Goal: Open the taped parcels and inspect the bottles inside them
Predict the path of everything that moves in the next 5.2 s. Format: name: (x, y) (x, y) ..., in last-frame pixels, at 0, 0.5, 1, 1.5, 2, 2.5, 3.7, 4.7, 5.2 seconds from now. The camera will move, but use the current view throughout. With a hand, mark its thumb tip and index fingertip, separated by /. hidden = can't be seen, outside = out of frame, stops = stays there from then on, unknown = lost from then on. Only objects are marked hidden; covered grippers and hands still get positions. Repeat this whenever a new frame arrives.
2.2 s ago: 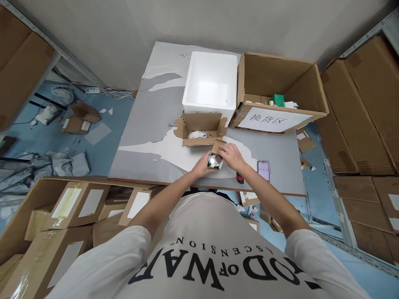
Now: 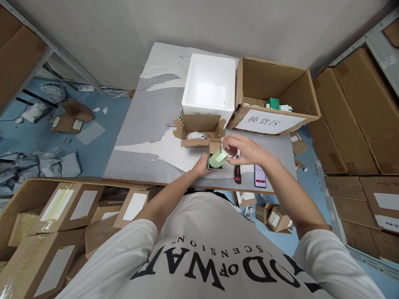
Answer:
light green bottle: (219, 157) (226, 143) (229, 149) (235, 155) (232, 143) (231, 147) (232, 150) (221, 158) (214, 159)
small green and white product box: (214, 161) (218, 152) (218, 152) (218, 152) (218, 152) (218, 152) (218, 152) (209, 161) (209, 160)
left hand: (213, 171)/(213, 156) (214, 181)/(201, 151) (229, 173)/(219, 155) (228, 173)/(226, 160) (225, 167)/(216, 154) (215, 159)/(230, 166) (209, 161)/(225, 164) (215, 173)/(210, 147) (214, 172)/(210, 149)
right hand: (231, 158)/(224, 151) (237, 131)/(239, 127) (251, 127)/(238, 121) (246, 136)/(241, 125) (246, 136)/(244, 119) (250, 135)/(246, 120) (255, 138)/(247, 122) (226, 165)/(231, 148) (214, 168)/(212, 154)

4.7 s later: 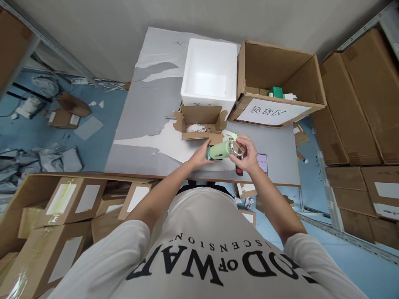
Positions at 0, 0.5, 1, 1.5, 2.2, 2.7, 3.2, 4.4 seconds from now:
light green bottle: (223, 149) (217, 151) (212, 153) (212, 152) hidden hidden hidden hidden
small green and white product box: (211, 153) (211, 152) (210, 152) (211, 151) (215, 153) (215, 152) (222, 150) (275, 92)
left hand: (217, 165)/(211, 139) (216, 164)/(212, 141) (215, 165)/(211, 141) (215, 164)/(206, 137) (215, 164)/(212, 141) (215, 164)/(213, 144) (210, 154)/(209, 137) (203, 145)/(201, 134)
right hand: (229, 156)/(234, 139) (217, 160)/(214, 146) (213, 165)/(209, 149) (214, 159)/(214, 146) (217, 157)/(213, 150) (216, 164)/(211, 152) (223, 158)/(219, 146) (267, 92)/(278, 91)

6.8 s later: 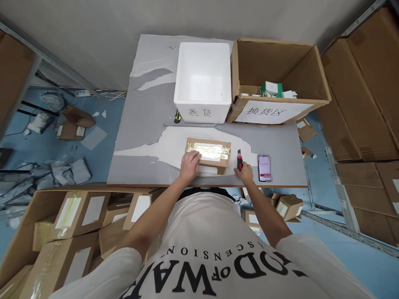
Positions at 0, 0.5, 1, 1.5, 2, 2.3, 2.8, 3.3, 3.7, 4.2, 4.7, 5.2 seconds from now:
cardboard parcel with open flaps: (208, 154) (216, 153) (216, 154) (215, 154) (219, 154) (218, 154) (221, 153) (218, 153) (246, 148) (339, 216) (308, 216) hidden
red and black utility knife: (239, 162) (228, 156) (213, 148) (225, 151) (255, 163) (262, 158) (243, 157) (246, 162) stops
crumpled white paper: (194, 134) (194, 134) (194, 134) (194, 134) (194, 134) (194, 134) (194, 134) (194, 134) (194, 134) (194, 134) (194, 134) (210, 155)
left hand: (198, 161)/(202, 156) (210, 162)/(215, 156) (212, 163)/(217, 158) (212, 162)/(217, 158) (213, 163)/(218, 159) (214, 163)/(218, 158) (209, 158)/(207, 152) (202, 152)/(199, 147) (222, 151)/(213, 138) (293, 211)/(297, 200) (284, 212)/(289, 197) (205, 165)/(200, 147)

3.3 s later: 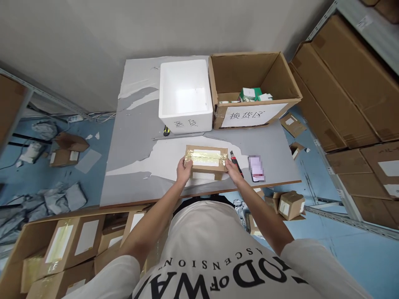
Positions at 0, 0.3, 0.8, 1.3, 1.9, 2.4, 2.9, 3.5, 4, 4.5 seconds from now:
cardboard parcel with open flaps: (206, 159) (227, 152) (323, 206) (297, 211) hidden hidden hidden hidden hidden hidden
crumpled white paper: hidden hidden (208, 162) (208, 162) (202, 163) (208, 163) (274, 210) hidden hidden hidden
left hand: (191, 161)/(188, 156) (205, 158)/(196, 146) (286, 207)/(289, 195) (279, 210)/(281, 194) (197, 174)/(191, 156) (209, 171)/(210, 162) unknown
right hand: (226, 160)/(222, 157) (254, 163)/(249, 154) unknown

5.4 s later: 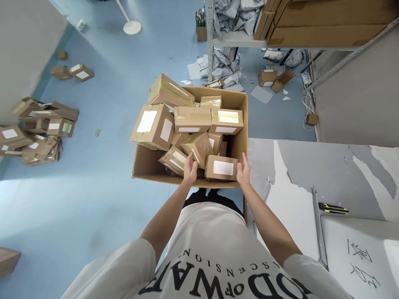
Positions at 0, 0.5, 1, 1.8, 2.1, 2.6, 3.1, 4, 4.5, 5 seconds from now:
sealed cardboard parcel with white label: (222, 168) (222, 168) (222, 167) (218, 163) (213, 155) (219, 160) (270, 196) (299, 273) (284, 259) (290, 263)
left hand: (195, 162)/(193, 153) (207, 164)/(207, 163) (212, 169)/(208, 164) (202, 161)/(204, 161) (187, 159)/(195, 149) unknown
right hand: (238, 164)/(241, 153) (223, 169)/(235, 166) (227, 172)/(232, 166) (230, 164)/(232, 160) (241, 167)/(237, 156) (242, 188)/(247, 167) (284, 245)/(293, 217) outside (277, 287)/(284, 285) (278, 288)/(276, 276)

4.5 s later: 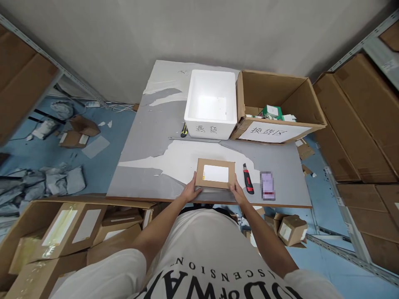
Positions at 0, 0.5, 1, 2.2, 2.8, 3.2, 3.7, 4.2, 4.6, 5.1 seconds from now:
left hand: (203, 189)/(198, 173) (200, 185)/(201, 180) (200, 174)/(200, 172) (200, 184)/(200, 179) (200, 173)/(200, 172) (202, 176)/(199, 169) (197, 188)/(196, 178) (199, 184)/(199, 178) (199, 173)/(199, 173) (200, 171)/(199, 170)
right hand: (230, 186)/(234, 175) (230, 186)/(228, 181) (237, 173)/(233, 173) (231, 186)/(231, 178) (234, 174)/(232, 177) (232, 174)/(231, 176) (232, 192)/(233, 180) (234, 184)/(233, 179) (237, 173)/(233, 177) (235, 172)/(232, 173)

